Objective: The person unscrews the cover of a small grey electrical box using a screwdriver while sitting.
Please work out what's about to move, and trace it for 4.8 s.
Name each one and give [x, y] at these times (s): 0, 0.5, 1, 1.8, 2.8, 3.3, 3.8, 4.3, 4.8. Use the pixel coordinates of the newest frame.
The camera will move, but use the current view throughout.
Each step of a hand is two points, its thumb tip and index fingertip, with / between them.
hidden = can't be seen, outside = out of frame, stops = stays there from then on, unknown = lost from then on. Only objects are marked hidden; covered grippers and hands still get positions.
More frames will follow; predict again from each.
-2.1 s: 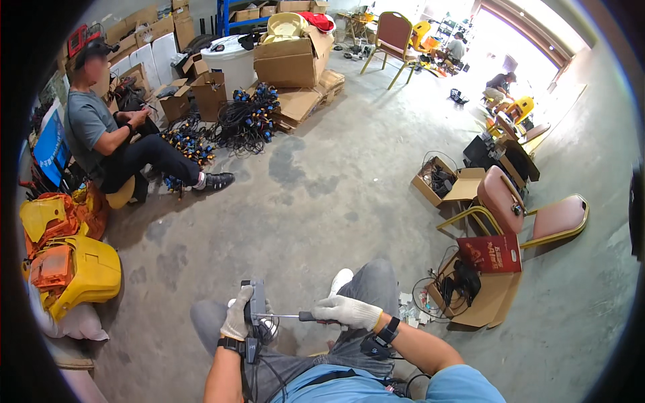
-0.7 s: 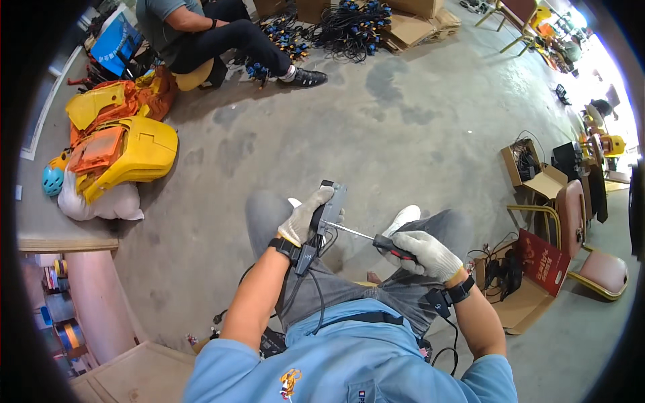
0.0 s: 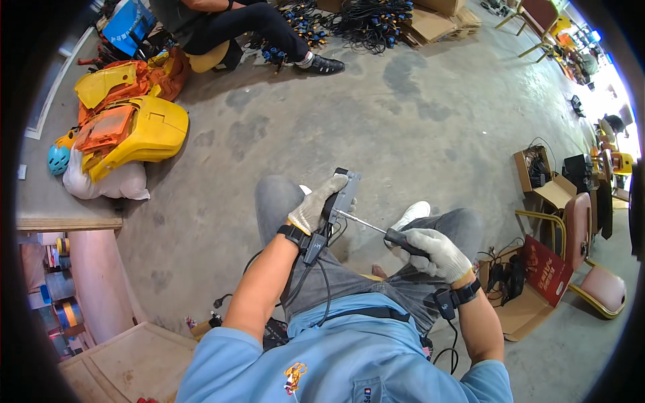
screwdriver with black and red handle: [388, 235] [389, 231] [390, 231] [390, 227] stops
right hand: [412, 235]/[400, 248] [423, 227]/[402, 233] [405, 242]/[403, 224] [420, 225]/[412, 220] [423, 224]/[416, 217] [424, 220]/[411, 224] [422, 221]/[409, 225] [420, 226]/[412, 215] [424, 221]/[413, 216]

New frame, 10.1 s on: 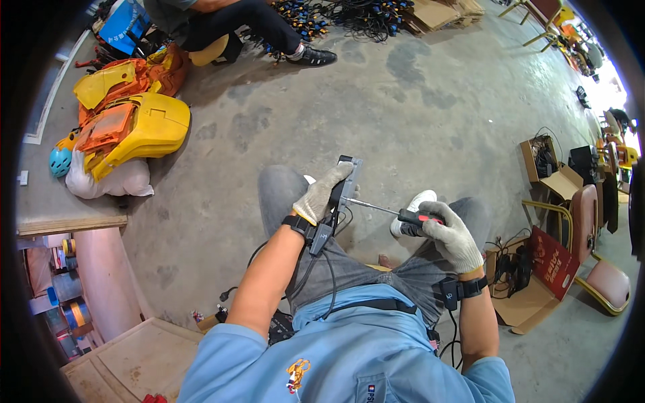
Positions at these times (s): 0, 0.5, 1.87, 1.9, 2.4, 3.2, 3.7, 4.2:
screwdriver with black and red handle: [400, 215] [401, 215] [404, 219] [405, 219] [409, 185] [374, 185] [374, 185] [393, 193]
right hand: [427, 219]/[419, 210] [431, 215]/[420, 209] [437, 212]/[421, 213] [438, 212]/[421, 214] [401, 205]/[394, 194] [355, 196]/[356, 203] [357, 194]/[360, 204] [379, 203]/[381, 209]

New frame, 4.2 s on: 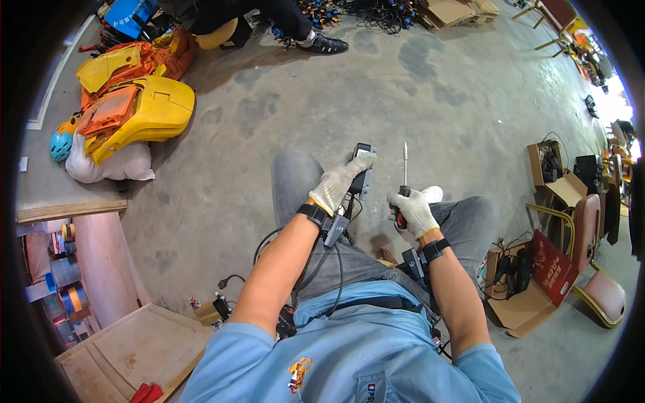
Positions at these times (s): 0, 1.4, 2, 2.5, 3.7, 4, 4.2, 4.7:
grey electrical box with black cables: [362, 170] [377, 184] [400, 180] [390, 166] [370, 188] [374, 206] stops
screwdriver with black and red handle: [405, 187] [411, 174] [437, 173] [423, 180] [406, 191] [413, 173] [415, 169] [400, 190]
left hand: [370, 158]/[367, 159] [371, 156]/[386, 168] [364, 160]/[366, 160] [388, 189]/[379, 196] [363, 152]/[383, 154] [383, 171]/[395, 177] [383, 179]/[392, 182] [385, 178]/[390, 177]
right hand: [391, 196]/[392, 203] [394, 180]/[391, 171] [420, 176]/[420, 173] [408, 180]/[405, 182] [403, 188]/[401, 193] [410, 169]/[405, 173] [409, 168]/[406, 168] [396, 200]/[408, 189]

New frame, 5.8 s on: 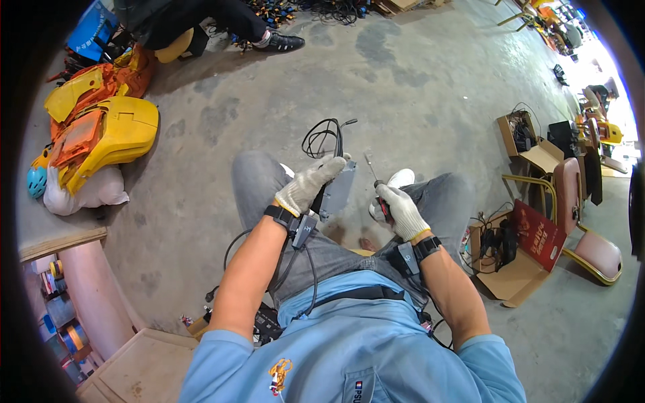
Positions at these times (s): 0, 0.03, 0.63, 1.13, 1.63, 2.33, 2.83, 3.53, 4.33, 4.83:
screwdriver with black and red handle: [378, 184] [376, 183] [382, 181] [401, 197] [398, 193] [396, 196] [408, 189] [396, 197] stops
left hand: [341, 160]/[349, 161] [340, 159]/[348, 161] [335, 152]/[346, 156] [329, 146]/[347, 152] [330, 149]/[347, 153] [334, 156]/[348, 157] [311, 140]/[343, 147] [333, 156]/[347, 155] [338, 164]/[350, 163] [338, 164]/[348, 163]
right hand: [383, 186]/[376, 193] [382, 186]/[375, 193] [394, 193]/[383, 185] [421, 211]/[409, 197] [415, 208]/[405, 193] [416, 201]/[399, 207] [429, 201]/[415, 191] [417, 205]/[402, 205] [413, 211]/[401, 204] [409, 213]/[406, 196]

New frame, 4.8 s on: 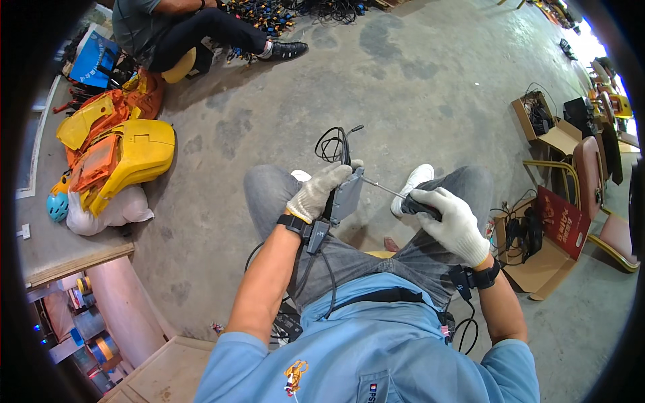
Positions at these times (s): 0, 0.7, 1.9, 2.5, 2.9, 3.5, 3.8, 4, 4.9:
left hand: [348, 168]/[359, 166] [347, 165]/[360, 163] [345, 162]/[360, 164] [336, 154]/[358, 163] [339, 155]/[358, 163] stops
right hand: [422, 213]/[418, 195] [433, 202]/[430, 187] [433, 201]/[424, 200] [438, 196]/[428, 198] [441, 188]/[437, 183] [438, 189]/[434, 184] [436, 193]/[431, 188] [435, 193]/[435, 184] [440, 190]/[430, 191]

